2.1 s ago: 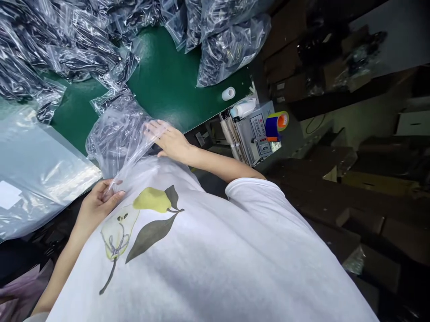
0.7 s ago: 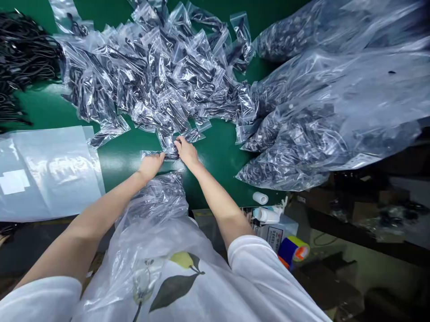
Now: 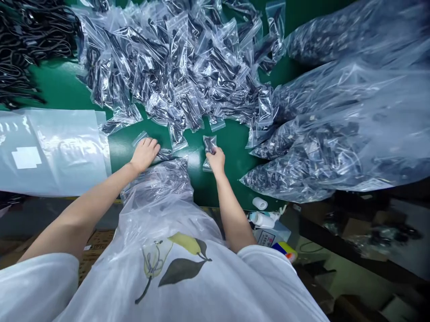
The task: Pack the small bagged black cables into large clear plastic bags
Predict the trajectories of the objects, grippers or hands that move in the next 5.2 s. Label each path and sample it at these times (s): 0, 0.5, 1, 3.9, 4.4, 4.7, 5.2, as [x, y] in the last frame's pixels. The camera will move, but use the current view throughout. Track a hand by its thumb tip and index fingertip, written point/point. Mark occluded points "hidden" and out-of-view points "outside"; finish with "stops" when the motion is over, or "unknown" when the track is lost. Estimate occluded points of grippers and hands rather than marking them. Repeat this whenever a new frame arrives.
large clear plastic bag of packed cables: [160, 192] [160, 192] [160, 192] [161, 201] [159, 188] stops
pile of small bagged black cables: [178, 64] [178, 64] [178, 64] [180, 68] [192, 66] stops
handful of small bagged black cables: [153, 148] [170, 151] [165, 144] hidden hidden hidden hidden
small bagged black cable: [210, 150] [196, 137] [192, 140] hidden hidden hidden hidden
handful of small bagged black cables: hidden hidden hidden hidden [128, 143] [135, 137] [131, 144]
left hand: [157, 149]/[158, 150] [162, 152]/[171, 148] [166, 125]/[168, 123] [121, 111]/[98, 91] [146, 133]/[140, 117] [141, 143]/[146, 129] [121, 152]/[121, 141]
right hand: [208, 152]/[208, 149] [201, 140]/[194, 134] [198, 139]/[192, 141] [194, 280]/[174, 266] [160, 117]/[150, 106] [200, 148]/[193, 144] [153, 141]/[151, 135]

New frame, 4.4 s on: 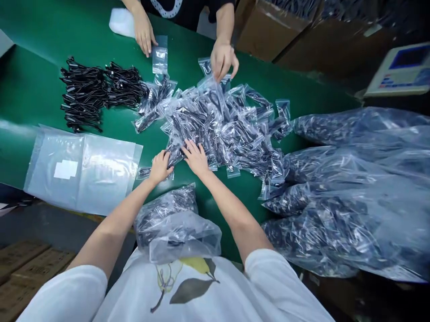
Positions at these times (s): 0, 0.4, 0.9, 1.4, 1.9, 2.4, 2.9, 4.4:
large clear plastic bag of packed cables: [173, 224] [173, 224] [173, 224] [173, 224] [173, 224] [173, 224] [173, 224] [164, 227]
handful of small bagged black cables: [153, 173] [163, 170] [156, 174] [155, 175] [156, 180] [168, 184] [141, 183] [178, 294]
left hand: [171, 167]/[170, 153] [166, 176]/[173, 166] [145, 180]/[147, 169] unknown
right hand: [187, 158]/[181, 148] [217, 192]/[209, 186] [176, 176]/[174, 170] [174, 183]/[171, 179] [185, 177]/[184, 174] [177, 160]/[173, 156] [180, 169]/[179, 164] [169, 270]/[173, 260]

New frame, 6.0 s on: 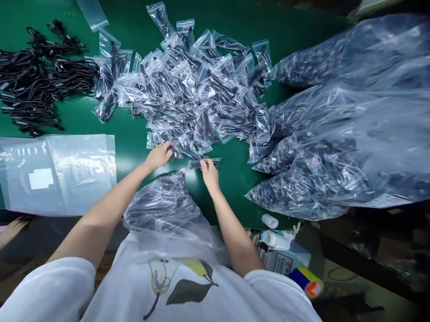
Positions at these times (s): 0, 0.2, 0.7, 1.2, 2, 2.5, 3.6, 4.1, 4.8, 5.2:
large clear plastic bag of packed cables: [165, 213] [165, 213] [165, 213] [165, 213] [165, 213] [165, 213] [165, 213] [167, 202] [161, 202] [157, 203]
bunch of small bagged black cables: [202, 163] [213, 167] [221, 174] [215, 180] [166, 149] [146, 150] [142, 231] [145, 245] [147, 256] [120, 266]
left hand: [171, 150]/[175, 145] [161, 158]/[167, 148] [151, 162]/[153, 159] [195, 163]/[198, 164] [160, 167]/[162, 159] [150, 156]/[153, 152] [162, 265]/[177, 197] [158, 272]/[166, 262] outside/[153, 312] outside/[105, 295]
right hand: [201, 161]/[200, 161] [209, 171]/[209, 163] [210, 175]/[215, 173] [208, 174]/[209, 174] [189, 156]/[185, 153] [172, 127]/[171, 134] [157, 192]/[167, 165] unknown

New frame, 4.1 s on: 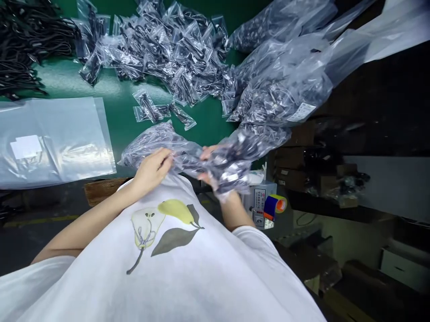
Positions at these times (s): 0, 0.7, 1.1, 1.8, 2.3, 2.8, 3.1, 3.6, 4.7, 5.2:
large clear plastic bag of packed cables: [165, 148] [158, 152] [155, 152] [162, 159] [160, 152] [226, 139] [242, 129] [226, 146] hidden outside
pile of small bagged black cables: [171, 52] [171, 52] [171, 52] [171, 52] [171, 52] [171, 52] [171, 52] [170, 55] [159, 59] [149, 73]
bunch of small bagged black cables: [164, 126] [163, 160] [145, 162] hidden hidden hidden hidden hidden hidden hidden
left hand: [171, 159]/[175, 160] [162, 180]/[173, 178] [119, 161]/[136, 163] [121, 174]/[125, 162] [145, 162]/[153, 164] [252, 95]/[257, 106] [271, 81]/[277, 75] [234, 104]/[236, 96] [227, 62]/[224, 54] [202, 102]/[203, 92]

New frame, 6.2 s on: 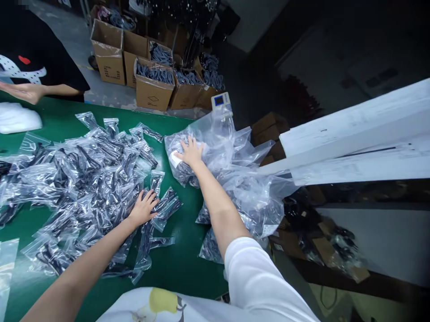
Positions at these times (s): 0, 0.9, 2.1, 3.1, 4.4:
large clear plastic bag of packed cables: [198, 150] [186, 190] stops
large clear plastic bag with white label: [7, 273] [7, 273] outside outside outside
pile of small bagged black cables: [91, 197] [109, 206] [99, 202] stops
left hand: [158, 210]/[160, 200] [35, 233]/[22, 223] outside unknown
right hand: [174, 150]/[179, 137] [112, 165]/[114, 158] outside outside [153, 295]/[150, 282]

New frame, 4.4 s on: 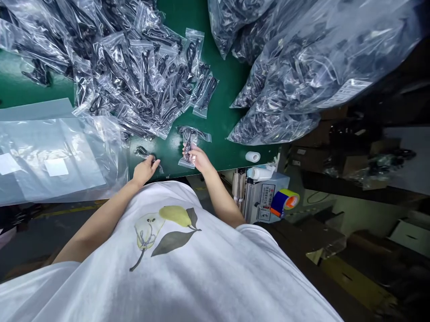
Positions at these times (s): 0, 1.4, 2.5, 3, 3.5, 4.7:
large clear plastic bag with white label: [64, 161] [64, 161] [64, 161] [64, 161] [64, 161] [114, 149]
bunch of small bagged black cables: [191, 145] [212, 127] [201, 119] [184, 150] [148, 169] hidden
few small bagged black cables: [148, 157] [170, 121] [169, 142] [166, 158] hidden hidden
left hand: [158, 162]/[154, 161] [175, 129]/[168, 113] [175, 145]/[167, 131] [170, 157]/[170, 160] [145, 173]/[158, 170] [74, 246]/[113, 201]
right hand: [188, 153]/[184, 147] [213, 125]/[208, 125] [197, 124]/[201, 118] [181, 151]/[176, 149] [144, 183]/[147, 174] unknown

